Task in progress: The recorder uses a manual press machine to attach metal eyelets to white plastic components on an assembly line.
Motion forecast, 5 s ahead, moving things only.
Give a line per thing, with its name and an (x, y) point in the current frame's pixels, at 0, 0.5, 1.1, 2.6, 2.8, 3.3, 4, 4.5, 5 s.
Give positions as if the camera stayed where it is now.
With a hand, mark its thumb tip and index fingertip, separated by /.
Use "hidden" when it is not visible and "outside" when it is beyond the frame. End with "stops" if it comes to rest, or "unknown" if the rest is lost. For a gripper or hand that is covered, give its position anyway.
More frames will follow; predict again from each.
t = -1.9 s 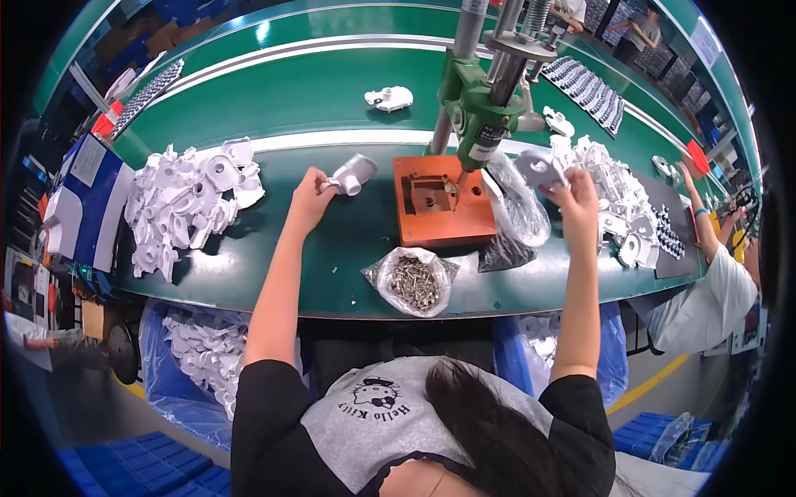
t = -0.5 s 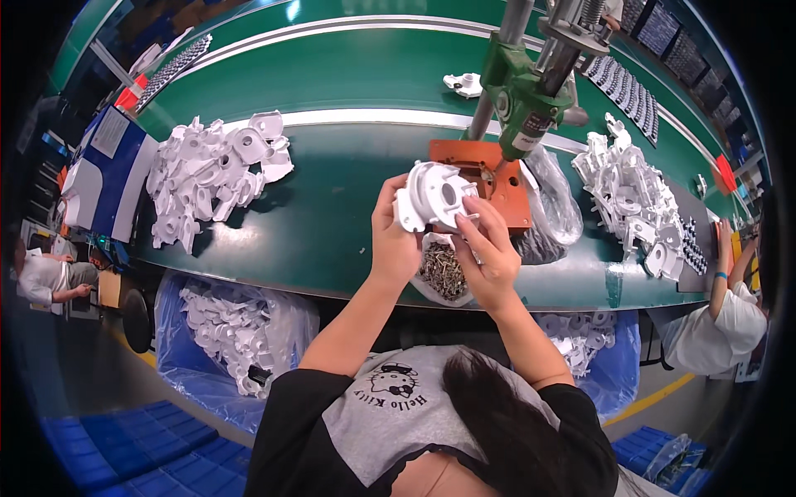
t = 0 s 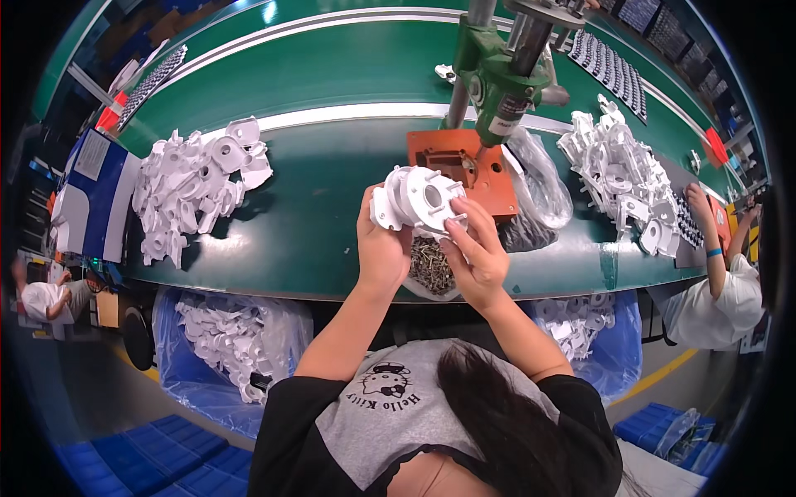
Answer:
white plastic housing with tube socket: (394, 201) (431, 186) (463, 159) (461, 165) stops
white plastic plate with pegs: (432, 200) (451, 192) (481, 169) (480, 178) stops
small black washer: hidden hidden hidden (526, 148) (482, 152) (471, 166) stops
left hand: (392, 194)/(397, 180) (404, 200)/(399, 173) (422, 188)/(425, 177) (443, 191)/(445, 180) (459, 204)/(453, 182) (465, 205)/(456, 181) (445, 190)/(452, 177) stops
right hand: (440, 242)/(442, 222) (430, 246)/(430, 218) (525, 182)/(523, 172) (523, 150)/(526, 147) (495, 156)/(493, 153) (475, 159)/(484, 148) (422, 262)/(425, 255) (427, 267)/(428, 258) (447, 243)/(442, 240)

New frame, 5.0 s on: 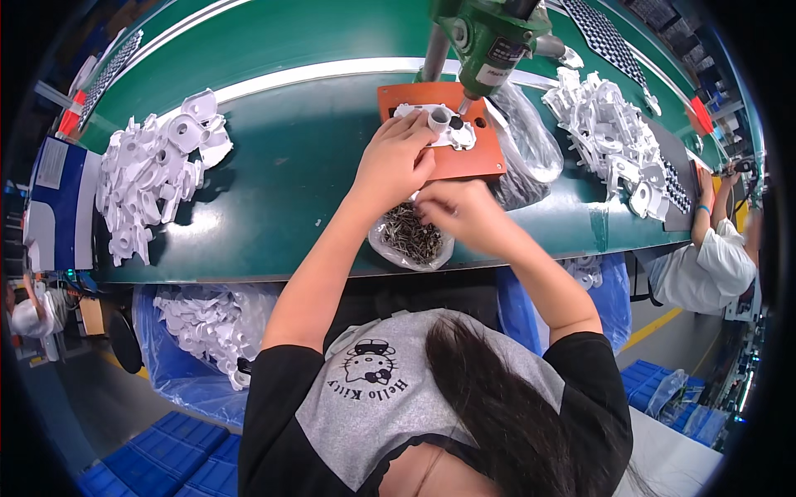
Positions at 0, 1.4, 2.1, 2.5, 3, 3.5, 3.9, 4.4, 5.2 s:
white plastic housing with tube socket: (438, 122) (433, 115) (479, 100) (498, 122) (399, 57) (386, 11) (386, 11) (386, 11) hidden
white plastic plate with pegs: (460, 137) (455, 129) (508, 112) (530, 140) (410, 70) (395, 5) (395, 5) (395, 5) hidden
white plastic housing with tube socket: (216, 145) (216, 145) (216, 145) (216, 145) (216, 145) (216, 145) (222, 122) (428, 186) (436, 119)
white plastic plate with pegs: hidden hidden hidden hidden hidden (614, 168) (623, 177) (445, 182) (446, 129)
metal press lever with red grip: hidden outside (575, 139) (666, 51) outside stops
small metal eyelet: (417, 206) (458, 120) hidden hidden hidden hidden hidden hidden hidden
left hand: (428, 151)/(432, 134) (430, 154)/(431, 137) (421, 151)/(421, 119) (426, 138)/(418, 107) (350, 75)/(342, 53) (269, 95)/(245, 76) (225, 128)/(211, 117) (423, 221)/(415, 186) (412, 140)/(423, 126)
right hand: (429, 207)/(423, 203) outside (623, 277)/(604, 256) unknown

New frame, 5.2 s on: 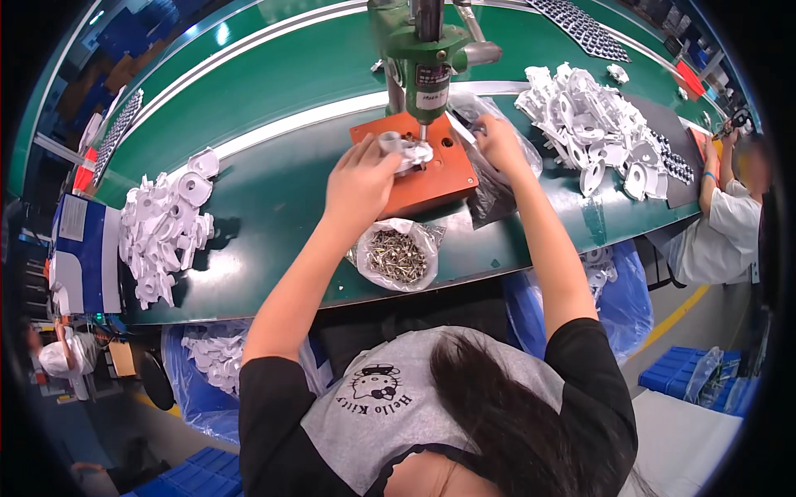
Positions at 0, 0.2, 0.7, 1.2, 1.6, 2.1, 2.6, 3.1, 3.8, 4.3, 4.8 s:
metal press lever with red grip: (468, 17) (468, 17) (468, 17) hidden hidden hidden hidden hidden hidden hidden (482, 8)
small metal eyelet: hidden hidden hidden hidden (403, 243) (429, 138) (428, 141) (427, 141) stops
left hand: (387, 172)/(394, 157) (404, 172)/(409, 157) (402, 180)/(405, 165) stops
right hand: (475, 131)/(478, 124) (473, 129)/(474, 122) (429, 145)/(427, 138) (425, 211)/(426, 201) (417, 247)/(416, 240) (434, 142)/(439, 135) (435, 141)/(434, 131) (440, 144)/(434, 128) (432, 140)/(428, 132) (472, 125)/(464, 103) outside

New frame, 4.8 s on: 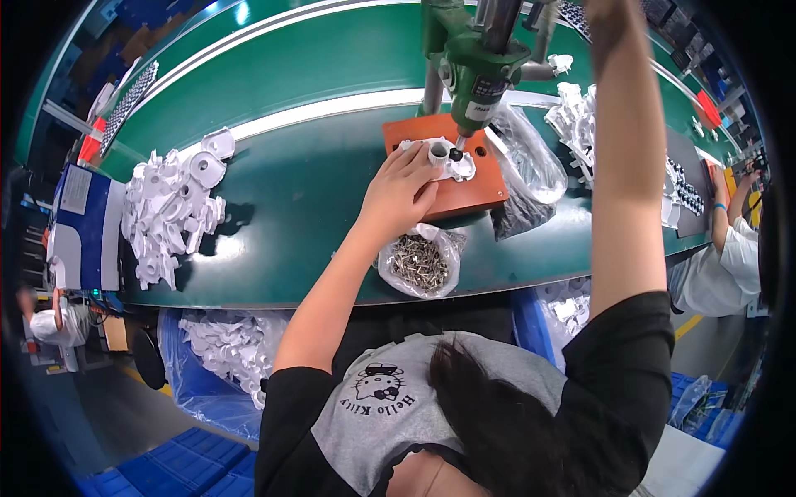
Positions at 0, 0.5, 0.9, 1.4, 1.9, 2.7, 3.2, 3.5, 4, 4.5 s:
white plastic housing with tube socket: (438, 155) (450, 156) (390, 119) (361, 44) (361, 44) (361, 44) hidden hidden hidden hidden
white plastic plate with pegs: (460, 168) (471, 167) (395, 131) (364, 45) (364, 45) (364, 45) hidden hidden hidden hidden
white plastic housing with tube socket: hidden hidden hidden hidden (298, 199) (410, 237) (411, 235) (416, 194) (441, 154) (435, 155)
white plastic plate with pegs: hidden hidden hidden (612, 191) (577, 195) (424, 238) (421, 236) (410, 181) (460, 165) (455, 165)
metal press lever with red grip: (547, 27) (625, 129) (525, 33) stops
left hand: (433, 186)/(435, 171) (424, 174)/(418, 137) (375, 114)/(368, 106) (274, 161)/(249, 145) (270, 213)/(279, 209) (380, 210)/(397, 207) (389, 204)/(394, 200) (395, 205)/(395, 210) (431, 175)/(430, 168) (437, 182)/(430, 169)
right hand: outside (686, 203)/(668, 169) (580, 61)/(572, 39) (604, 203)/(619, 195) (594, 202)/(589, 185) (435, 237)/(418, 224) (427, 235)/(414, 229) (433, 214)/(443, 184) (497, 127)/(496, 118) (498, 116)/(500, 112)

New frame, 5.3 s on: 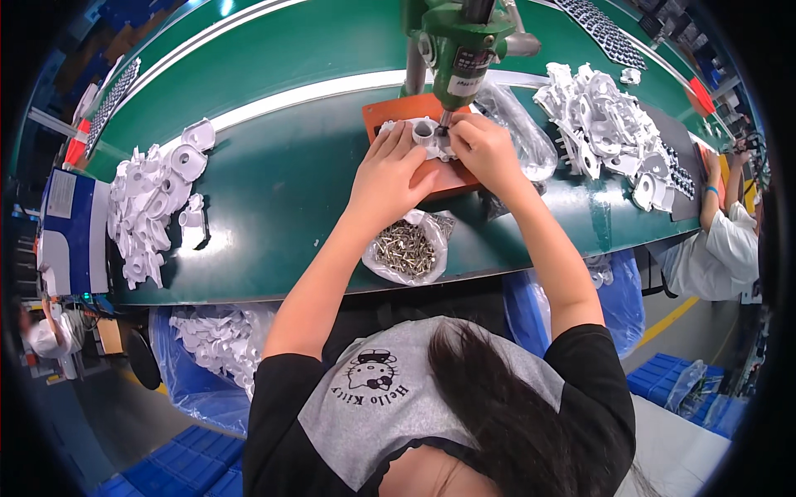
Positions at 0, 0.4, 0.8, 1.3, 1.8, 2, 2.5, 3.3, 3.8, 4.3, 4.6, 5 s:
white plastic housing with tube socket: (423, 134) (424, 135) (425, 135) (426, 134) (427, 134) (428, 135) (425, 136) (423, 137) (398, 132) (383, 38) stops
white plastic plate with pegs: (440, 148) (436, 148) (450, 145) (449, 146) (451, 148) (444, 151) (452, 149) (443, 150) (407, 136) (388, 41) stops
white plastic housing with tube socket: (193, 221) (193, 221) (193, 221) (193, 221) (193, 221) (193, 221) (193, 221) (193, 221) (193, 221) (193, 221) (193, 213) (366, 208)
white plastic plate with pegs: hidden hidden hidden hidden hidden hidden hidden hidden hidden (582, 154) (601, 166) (483, 226)
metal press lever with red grip: (512, 15) hidden hidden hidden hidden hidden hidden (582, 138) (511, 8) stops
small metal eyelet: hidden hidden (400, 238) (453, 134) (449, 126) (445, 128) (446, 132) hidden hidden hidden hidden hidden
left hand: (432, 175)/(418, 154) (436, 172)/(425, 149) (433, 170)/(421, 149) (431, 167)/(420, 150) (432, 168)/(420, 152) (433, 169)/(422, 151) (432, 172)/(421, 156) (422, 168)/(404, 126) (395, 131)/(385, 109) (310, 99)/(288, 83) (197, 206)/(179, 203) (338, 191)/(348, 177)
right hand: (451, 136)/(460, 136) (450, 155)/(448, 141) (407, 245)/(407, 238) (456, 147)/(458, 141) (452, 127)/(457, 122) (450, 141)/(452, 127) (558, 19)/(547, 8) (635, 288)/(622, 275) (562, 27)/(551, 9) (586, 181)/(591, 164) (599, 181)/(604, 171) (522, 196)/(512, 173)

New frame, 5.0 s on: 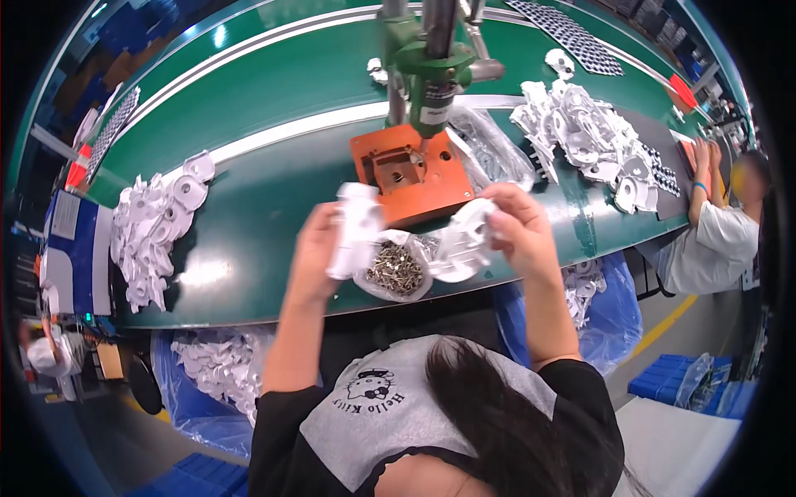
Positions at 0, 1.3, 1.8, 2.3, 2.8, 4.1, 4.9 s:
white plastic housing with tube socket: (354, 230) (418, 232) (399, 186) (408, 161) stops
white plastic plate with pegs: (463, 241) (432, 232) (412, 192) (426, 168) (427, 171) stops
small black washer: hidden hidden hidden hidden (442, 147) (425, 158) (425, 158)
small metal eyelet: hidden hidden hidden hidden hidden (398, 258) (432, 150)
left hand: (329, 217)/(339, 203) (414, 229)/(407, 206) (397, 216)/(393, 198) (404, 187)/(404, 174) (408, 194)/(405, 180) stops
right hand: (497, 210)/(486, 190) (435, 186)/(414, 194) (473, 155)/(468, 149) (464, 132)/(463, 129) (449, 150)/(445, 141) (405, 264)/(407, 258) (436, 153)/(439, 147)

